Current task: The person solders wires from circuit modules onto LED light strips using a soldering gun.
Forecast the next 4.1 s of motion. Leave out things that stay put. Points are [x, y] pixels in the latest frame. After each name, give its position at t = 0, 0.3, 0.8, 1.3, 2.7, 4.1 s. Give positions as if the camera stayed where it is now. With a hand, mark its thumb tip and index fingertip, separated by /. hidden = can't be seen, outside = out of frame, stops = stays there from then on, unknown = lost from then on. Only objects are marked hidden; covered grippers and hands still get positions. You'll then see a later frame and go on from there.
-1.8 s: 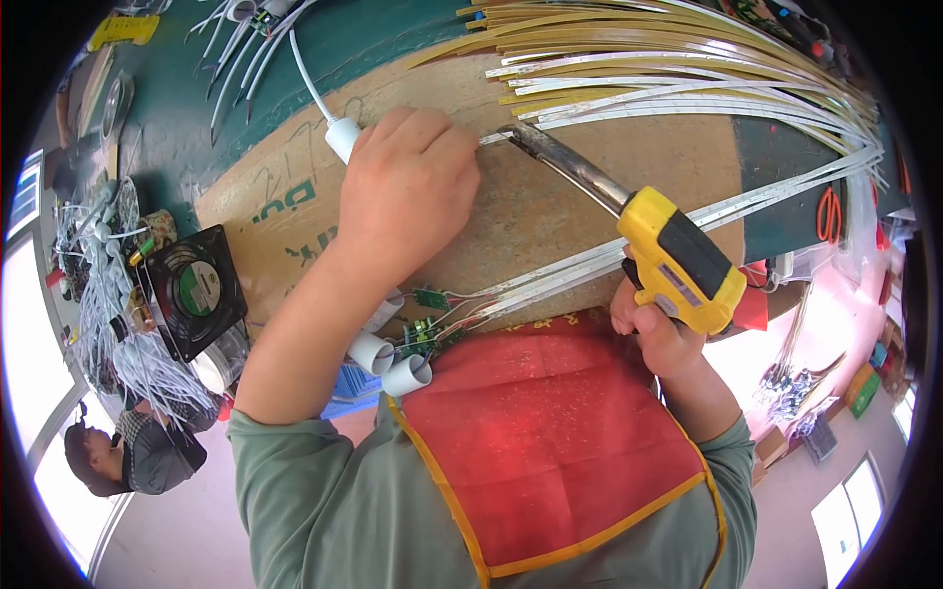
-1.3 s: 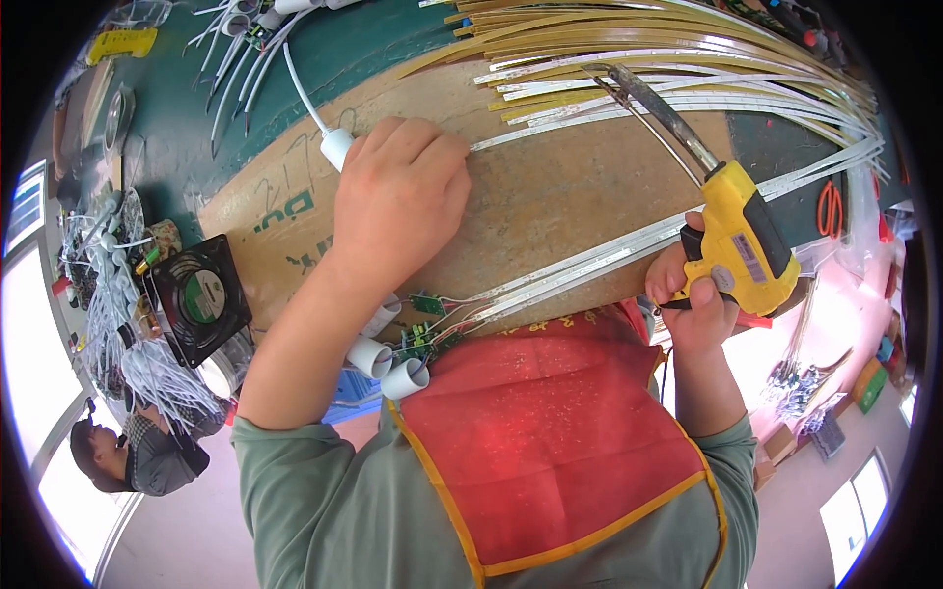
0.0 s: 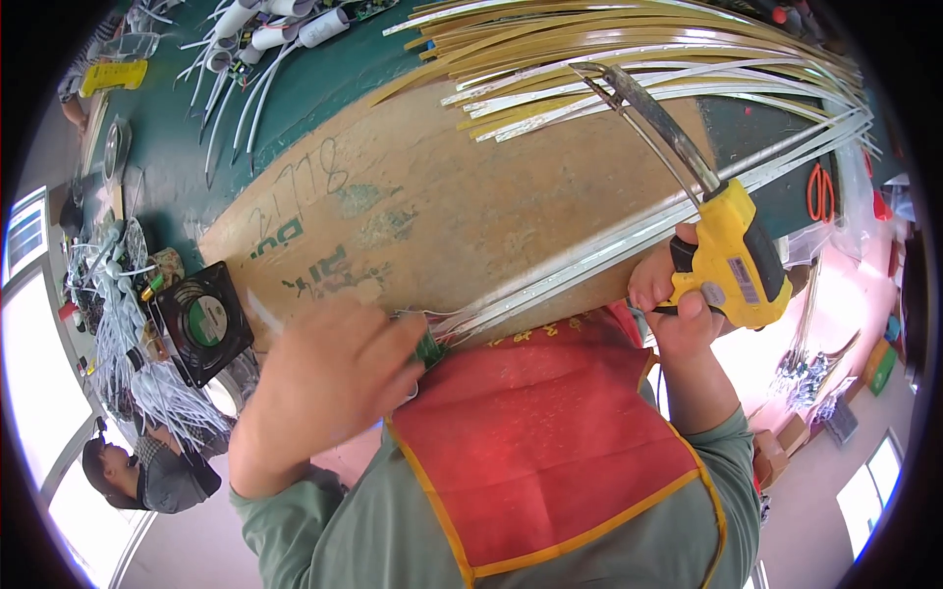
yellow soldering gun: [732, 247] [723, 254] [709, 249] [709, 246] [720, 240] [723, 238]
circuit module with white cap and cable: [405, 386] [395, 393] [376, 391] stops
circuit module with white cap and cable: hidden hidden hidden hidden [325, 138] [353, 187]
white LED strip: hidden hidden [687, 90] [686, 88] [609, 114] [609, 114]
left hand: [405, 373]/[414, 324] [425, 363]/[424, 313] [488, 145]/[484, 122] [522, 135]/[507, 126] [293, 174]/[300, 137] [361, 204]/[356, 158]
right hand: [695, 308]/[674, 215] [687, 311]/[665, 222] [672, 305]/[661, 219] [669, 301]/[659, 218] [687, 294]/[667, 214] [686, 296]/[667, 214]

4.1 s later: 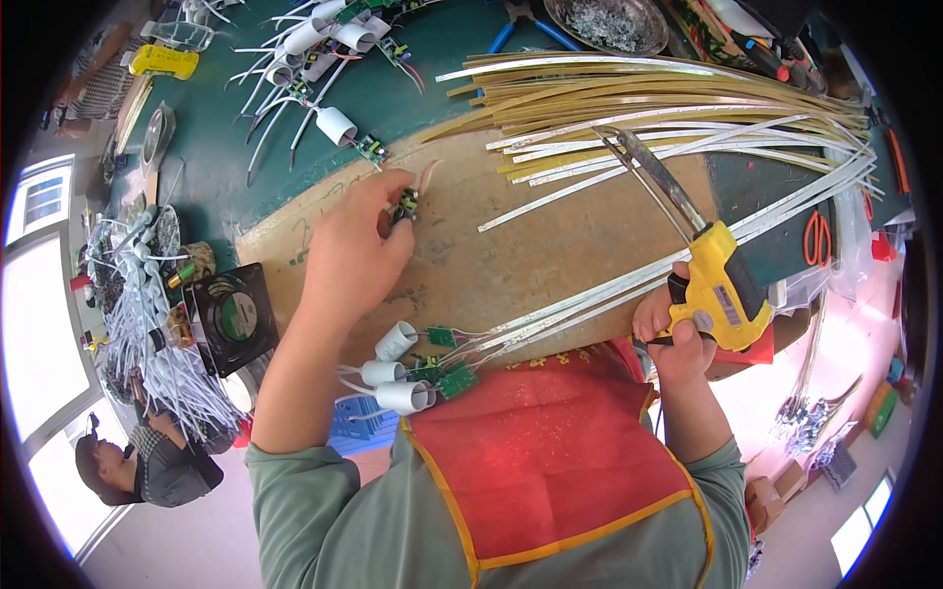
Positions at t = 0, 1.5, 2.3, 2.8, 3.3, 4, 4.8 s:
yellow soldering gun: [721, 280] [705, 286] [648, 321] [641, 321] stops
circuit module with white cap and cable: [398, 212] [445, 251] [449, 240] hidden hidden hidden hidden
left hand: [404, 229]/[404, 186] [460, 243]/[456, 237] [466, 235]/[457, 234] stops
right hand: [685, 330]/[673, 258] [671, 340]/[661, 262] [608, 369]/[607, 363] [604, 374]/[605, 318] [602, 371]/[606, 329] [602, 369]/[603, 334] [602, 365]/[602, 356]

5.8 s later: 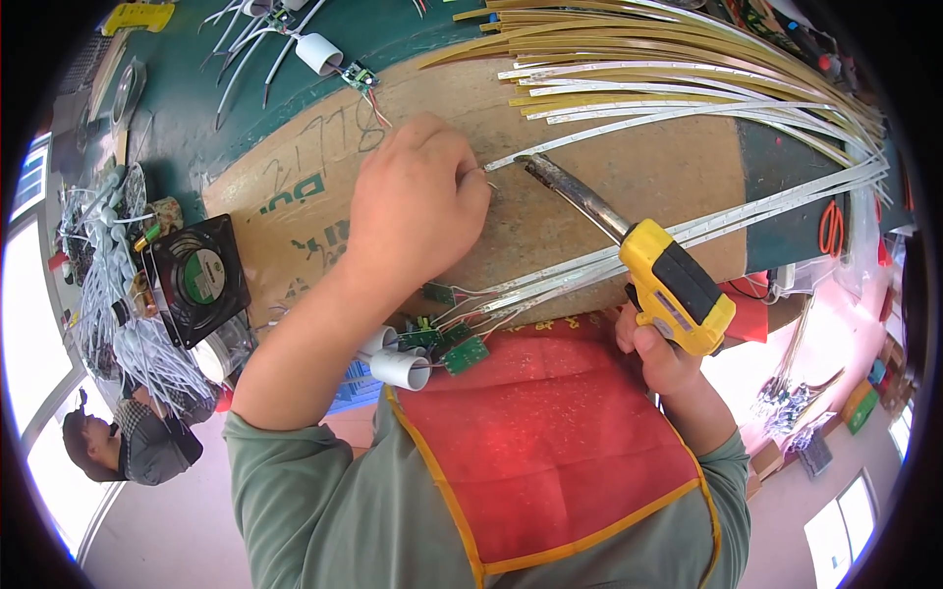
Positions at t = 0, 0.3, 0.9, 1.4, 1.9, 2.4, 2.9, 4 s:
left hand: [469, 173]/[457, 173] [469, 173]/[457, 173] [475, 184]/[478, 174] [473, 174]/[465, 167] stops
right hand: [631, 332]/[628, 318] [631, 328]/[628, 308] [632, 326]/[629, 281] [634, 327]/[632, 273] [631, 329]/[626, 307] [616, 334]/[619, 283] [616, 332]/[620, 284] [621, 332]/[627, 273]

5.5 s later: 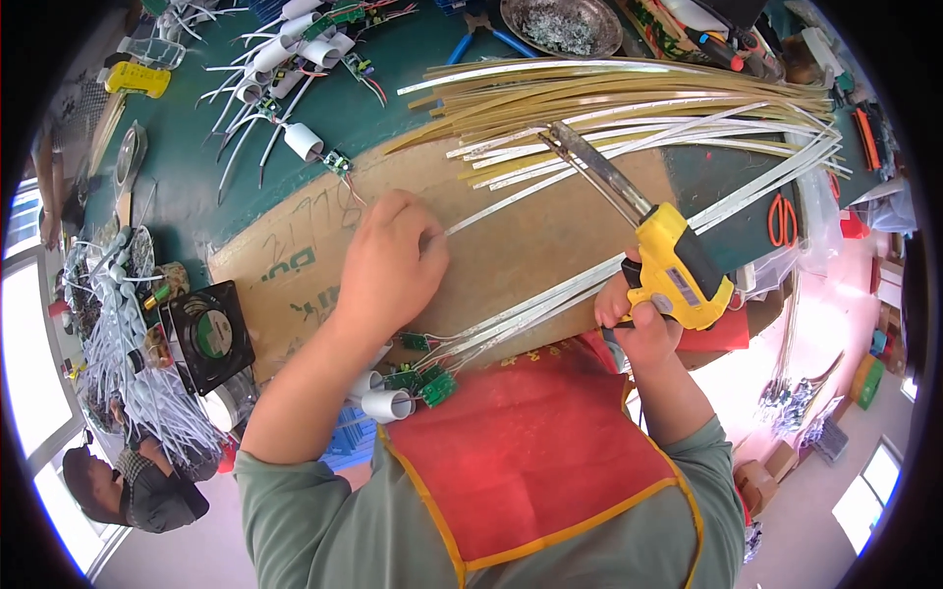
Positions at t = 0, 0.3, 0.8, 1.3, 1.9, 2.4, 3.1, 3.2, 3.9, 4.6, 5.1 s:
circuit module with white cap and cable: [423, 243] [415, 248] [368, 311] [379, 320] stops
circuit module with white cap and cable: [304, 141] [304, 141] [304, 141] [304, 141] [304, 141] [304, 141] [304, 141] [304, 141] [343, 190] [336, 196] [336, 198]
white LED strip: [611, 153] [612, 156] [624, 254] [623, 244] stops
left hand: [431, 240]/[426, 236] [423, 250]/[418, 234] [457, 353]/[462, 341] [467, 195]/[464, 181] [464, 224]/[462, 219] [450, 224]/[457, 213] [326, 196]/[333, 182] [329, 198]/[337, 183] [423, 227]/[430, 214] [405, 238]/[413, 225] [397, 250]/[405, 243]

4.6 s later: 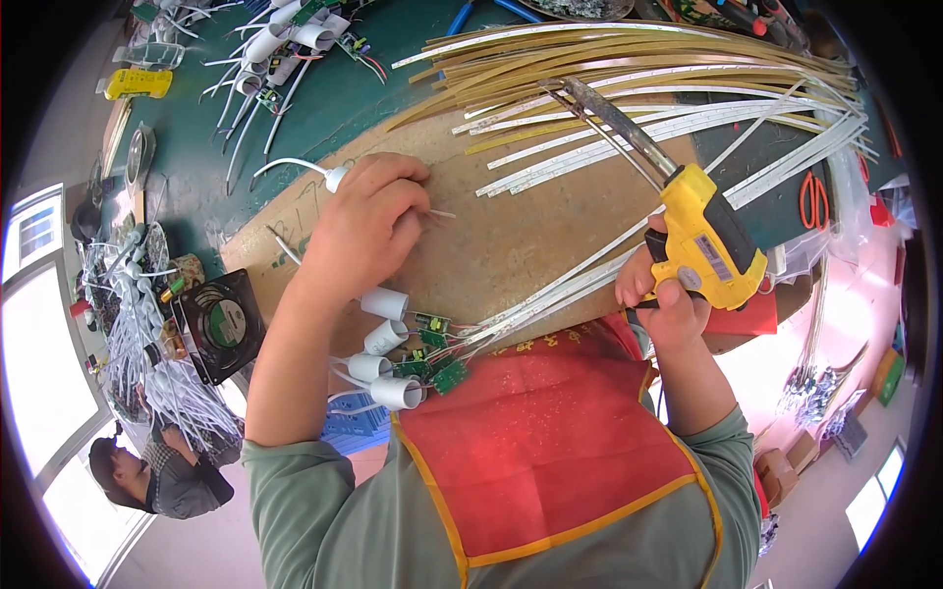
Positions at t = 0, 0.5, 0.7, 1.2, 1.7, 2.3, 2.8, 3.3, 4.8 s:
yellow soldering gun: [706, 233] [706, 231] [706, 230] [705, 229] [704, 229] [703, 228] [706, 227] hidden [672, 250]
left hand: [414, 218]/[421, 204] [406, 230]/[413, 222] [403, 236]/[409, 227] [406, 240]/[409, 234] [414, 237]/[416, 228] [423, 211]/[418, 204] [425, 228]/[425, 222] [416, 241]/[421, 229] [450, 216]/[450, 203]

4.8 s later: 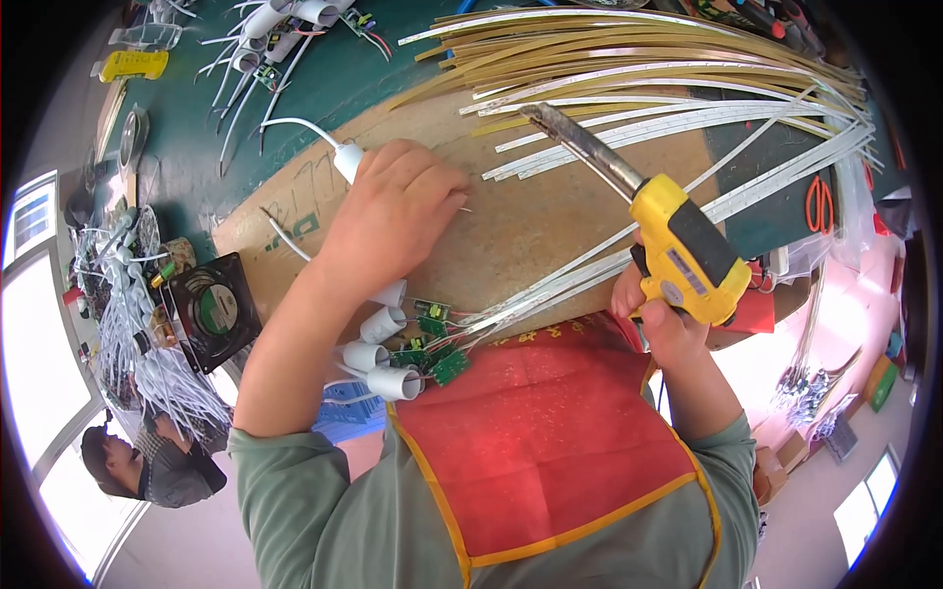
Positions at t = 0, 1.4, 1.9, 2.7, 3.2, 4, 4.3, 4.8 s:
yellow soldering gun: [682, 244] [660, 273] [660, 273] [662, 272] [659, 271] [652, 273] [646, 270] [641, 269]
left hand: [453, 199]/[453, 186] [466, 182]/[458, 176] stops
right hand: [651, 312]/[638, 228] [622, 329]/[623, 278] [624, 326]/[624, 279] [624, 321]/[623, 318] [624, 325]/[623, 263] [620, 323]/[620, 265] [618, 320]/[619, 265] [613, 316]/[617, 268]

